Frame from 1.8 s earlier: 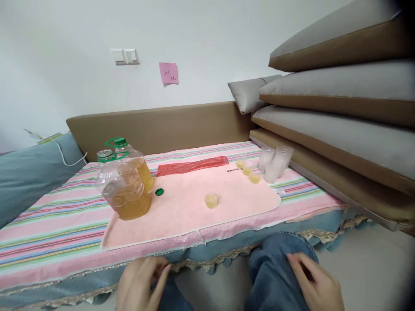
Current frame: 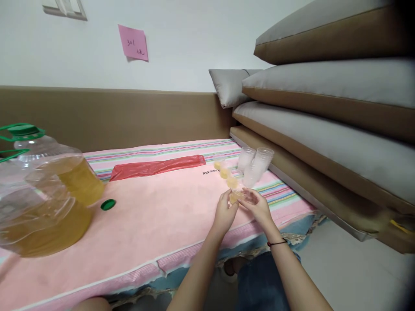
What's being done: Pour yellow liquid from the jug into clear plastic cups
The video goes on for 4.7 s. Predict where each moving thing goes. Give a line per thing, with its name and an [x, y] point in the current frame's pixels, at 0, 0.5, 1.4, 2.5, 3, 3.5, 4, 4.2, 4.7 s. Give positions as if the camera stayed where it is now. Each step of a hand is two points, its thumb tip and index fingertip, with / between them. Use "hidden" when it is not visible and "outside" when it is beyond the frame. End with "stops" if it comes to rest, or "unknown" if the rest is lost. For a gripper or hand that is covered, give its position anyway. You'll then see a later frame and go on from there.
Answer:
clear plastic cup: [235, 196] [241, 190] [245, 193] stops
clear plastic cup: hidden hidden hidden [261, 161] [262, 161] [262, 161] [262, 160] [263, 160] [209, 195]
left hand: [238, 201]/[235, 189] [244, 195]/[240, 185] [223, 200]/[224, 201] [229, 217]/[229, 225] [230, 218]/[230, 226] [230, 219]/[231, 227] [231, 220]/[231, 228] [232, 221]/[232, 228] [185, 228]/[188, 231]
right hand: [238, 199]/[243, 190] [244, 193]/[247, 186] [251, 195]/[256, 187] [250, 168]/[263, 162] [249, 169]/[263, 162] [250, 170]/[264, 161] [253, 166]/[268, 158] [259, 162]/[278, 152] [208, 201]/[220, 180]

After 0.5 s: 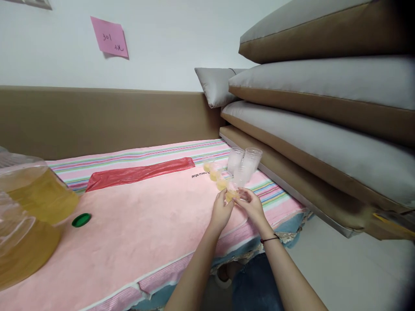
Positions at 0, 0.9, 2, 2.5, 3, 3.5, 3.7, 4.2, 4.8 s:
clear plastic cup: hidden hidden [250, 162] [251, 162] [251, 163] [251, 162] [252, 162] [195, 204] [161, 235]
left hand: [234, 199]/[230, 188] [212, 207]/[213, 208] [218, 225]/[218, 234] [219, 226]/[220, 234] [220, 227]/[221, 236] [221, 228]/[221, 237] [222, 229]/[222, 238] [168, 245]/[172, 247] [144, 251]/[139, 235]
right hand: [233, 197]/[237, 190] [241, 199]/[246, 190] [239, 171]/[252, 163] [238, 171]/[252, 163] [239, 172]/[253, 163] [242, 169]/[257, 159] [247, 165]/[266, 154] [193, 211]/[206, 187] [156, 245]/[163, 211]

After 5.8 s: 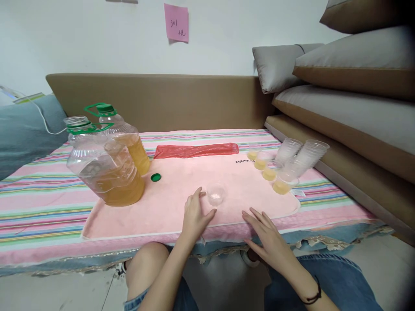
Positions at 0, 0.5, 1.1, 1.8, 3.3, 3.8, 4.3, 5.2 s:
uncapped clear jug with green handle: [106, 166] [106, 166] [106, 166] [104, 178] [290, 278] [297, 296] [278, 286] [271, 276]
left hand: [212, 209]/[202, 188] [192, 204]/[179, 190] [158, 213]/[147, 201] [91, 197]/[85, 188] outside/[248, 229] unknown
right hand: [248, 235]/[241, 216] [250, 246]/[246, 225] [199, 236]/[200, 215] [101, 195]/[120, 161] unknown

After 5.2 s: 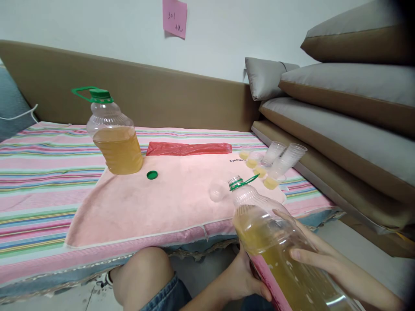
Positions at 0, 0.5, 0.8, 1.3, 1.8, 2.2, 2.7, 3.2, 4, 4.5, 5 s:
left hand: outside/[269, 231] [271, 299]/[267, 230] [271, 297]/[274, 242] [272, 292]/[270, 244] [268, 288]/[269, 243] [265, 281]/[269, 242] [262, 277]/[269, 246] [262, 271]/[267, 242] [261, 273]/[268, 244] stops
right hand: [286, 242]/[274, 208] [283, 236]/[271, 207] [282, 234]/[268, 206] [278, 231]/[264, 207] [276, 227]/[261, 210] [281, 229]/[264, 211] [279, 229]/[262, 210] [276, 227]/[261, 212] unknown

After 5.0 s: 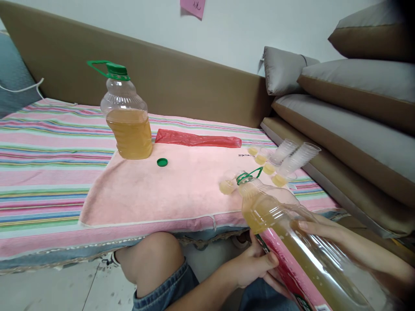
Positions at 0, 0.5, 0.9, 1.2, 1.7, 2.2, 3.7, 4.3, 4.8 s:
uncapped clear jug with green handle: [305, 248] [306, 248] [301, 243] [292, 240] [264, 237] [217, 196] hidden [113, 155] [113, 155]
left hand: [274, 262]/[279, 236] [271, 261]/[278, 236] [271, 254]/[269, 222] [269, 248]/[263, 212] [249, 283]/[237, 204] [169, 240]/[178, 194] [147, 221]/[152, 217] [183, 211]/[181, 210] [231, 196]/[219, 178]
right hand: [295, 221]/[274, 203] [294, 219]/[273, 203] [292, 216]/[272, 199] [293, 215]/[275, 196] [281, 235]/[263, 192] [221, 239]/[233, 163] unknown

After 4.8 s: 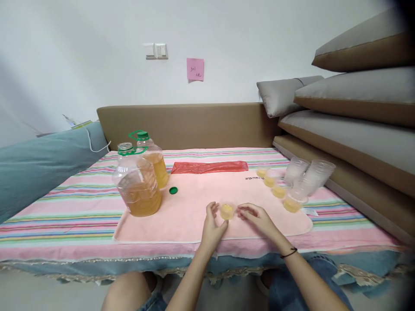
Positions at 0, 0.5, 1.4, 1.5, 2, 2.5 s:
clear plastic cup: [227, 210] [230, 203] [250, 170] stops
left hand: [227, 222]/[217, 204] [238, 203]/[223, 191] [250, 160]/[247, 160] [251, 161]/[248, 160] [252, 163]/[249, 162] [254, 165]/[247, 160]
right hand: [241, 211]/[237, 210] [248, 211]/[244, 208] [258, 203]/[254, 200] [257, 204]/[252, 200] [252, 206]/[249, 200] [256, 202]/[252, 199]

